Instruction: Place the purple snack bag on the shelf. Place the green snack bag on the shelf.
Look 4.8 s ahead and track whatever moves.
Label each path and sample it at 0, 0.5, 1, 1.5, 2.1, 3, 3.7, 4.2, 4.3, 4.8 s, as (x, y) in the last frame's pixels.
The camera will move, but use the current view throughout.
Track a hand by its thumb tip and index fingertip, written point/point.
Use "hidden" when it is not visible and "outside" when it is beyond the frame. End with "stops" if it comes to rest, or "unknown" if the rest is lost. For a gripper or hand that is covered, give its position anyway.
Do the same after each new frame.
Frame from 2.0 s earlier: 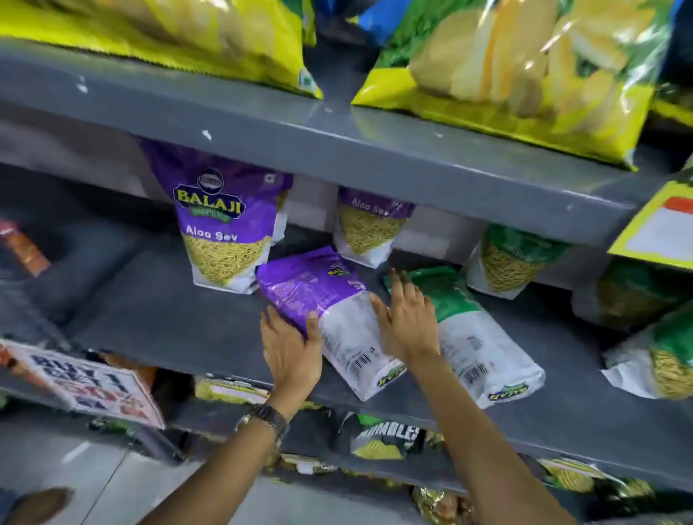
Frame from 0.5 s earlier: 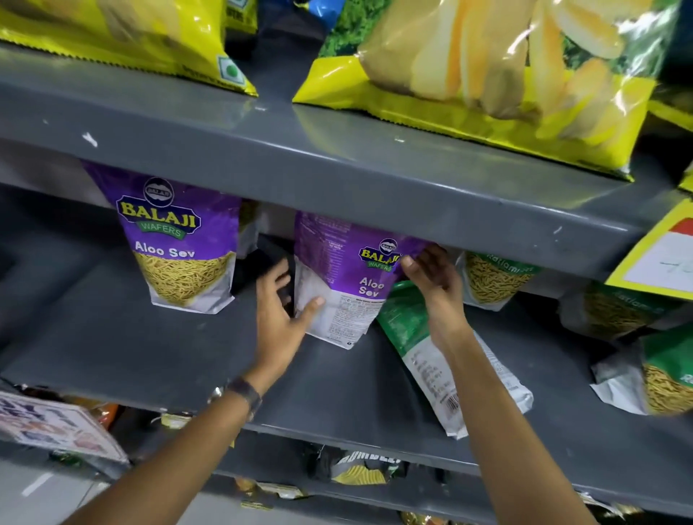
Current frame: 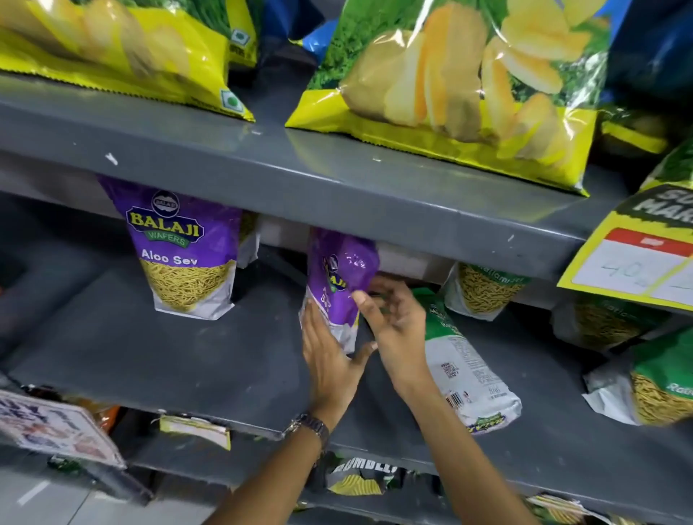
green Ratlami Sev snack bag: (457, 363) (457, 363) (457, 363) (457, 363) (457, 363) (575, 359) (581, 353) (605, 360) (599, 357) (569, 354)
left hand: (377, 330)/(318, 298) (340, 331)/(301, 284) (309, 313)/(298, 275) (320, 319)/(299, 278) (357, 358)/(341, 336) (480, 373)/(453, 325) (505, 361)/(447, 304) (564, 415)/(494, 348) (561, 409)/(499, 341) (521, 385)/(481, 335)
right hand: (356, 294)/(363, 283) (366, 276)/(395, 244) (355, 298)/(385, 280) (356, 298)/(383, 277) (443, 327)/(462, 311) (529, 364)/(539, 330) (550, 342)/(568, 319) (555, 370)/(578, 354) (556, 381)/(570, 363) (565, 347)/(585, 302)

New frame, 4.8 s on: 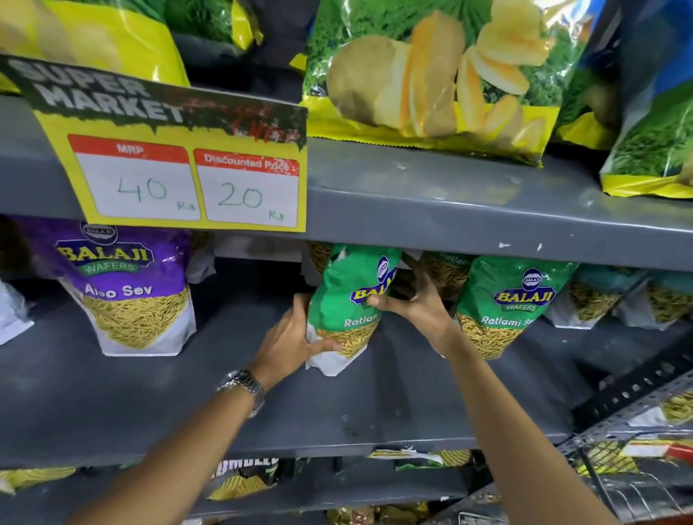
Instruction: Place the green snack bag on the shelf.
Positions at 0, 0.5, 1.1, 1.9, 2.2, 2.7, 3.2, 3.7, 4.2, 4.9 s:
green Ratlami Sev snack bag: (352, 306) (346, 299) (348, 295) (348, 295) (348, 295) (348, 295) (348, 295) (350, 292) (365, 325) (378, 357)
green Ratlami Sev snack bag: (511, 306) (511, 306) (511, 306) (507, 308) (529, 328) (553, 363) stops
left hand: (345, 347)/(313, 305) (330, 337)/(302, 294) (323, 338)/(283, 300) (485, 307)/(472, 305) (506, 331)/(483, 325) (524, 365)/(503, 354) (409, 359)/(398, 319) (327, 316)/(315, 296) (330, 360)/(319, 335) (335, 392)/(317, 360)
right hand: (364, 301)/(397, 254) (371, 310)/(385, 291) (406, 311)/(421, 291) (524, 319)/(530, 304) (550, 343)/(556, 332) (576, 381)/(576, 363) (448, 389)/(462, 380) (363, 334)/(376, 306) (374, 381)/(387, 349) (379, 416)/(393, 382)

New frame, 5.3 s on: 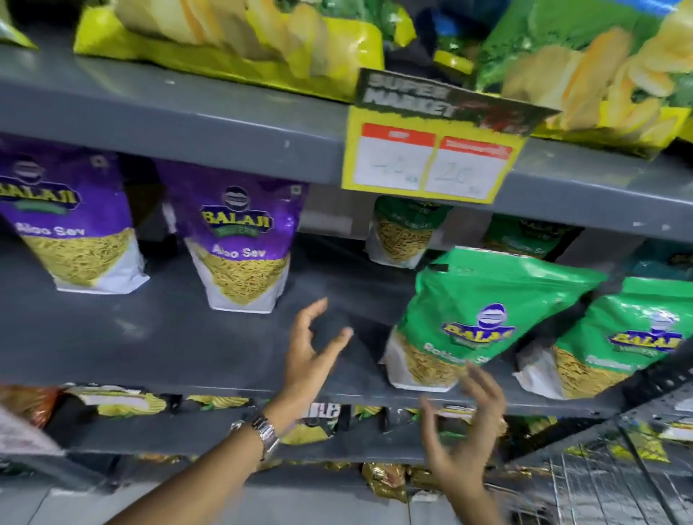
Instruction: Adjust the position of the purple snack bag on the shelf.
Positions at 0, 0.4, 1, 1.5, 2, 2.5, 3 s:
purple Aloo Sev snack bag: (236, 236) (252, 241) (245, 253) (231, 282) (218, 280) stops
left hand: (353, 333)/(332, 301) (217, 282)/(187, 248) (208, 289)/(210, 272) (184, 330)/(196, 305) (168, 326)/(161, 295) outside/(1, 219) outside/(17, 228)
right hand: (422, 397)/(451, 366) (263, 270)/(300, 244) (262, 285)/(266, 278) (253, 328)/(261, 329) (212, 361)/(250, 327) (96, 252)/(150, 240) (104, 242)/(103, 236)

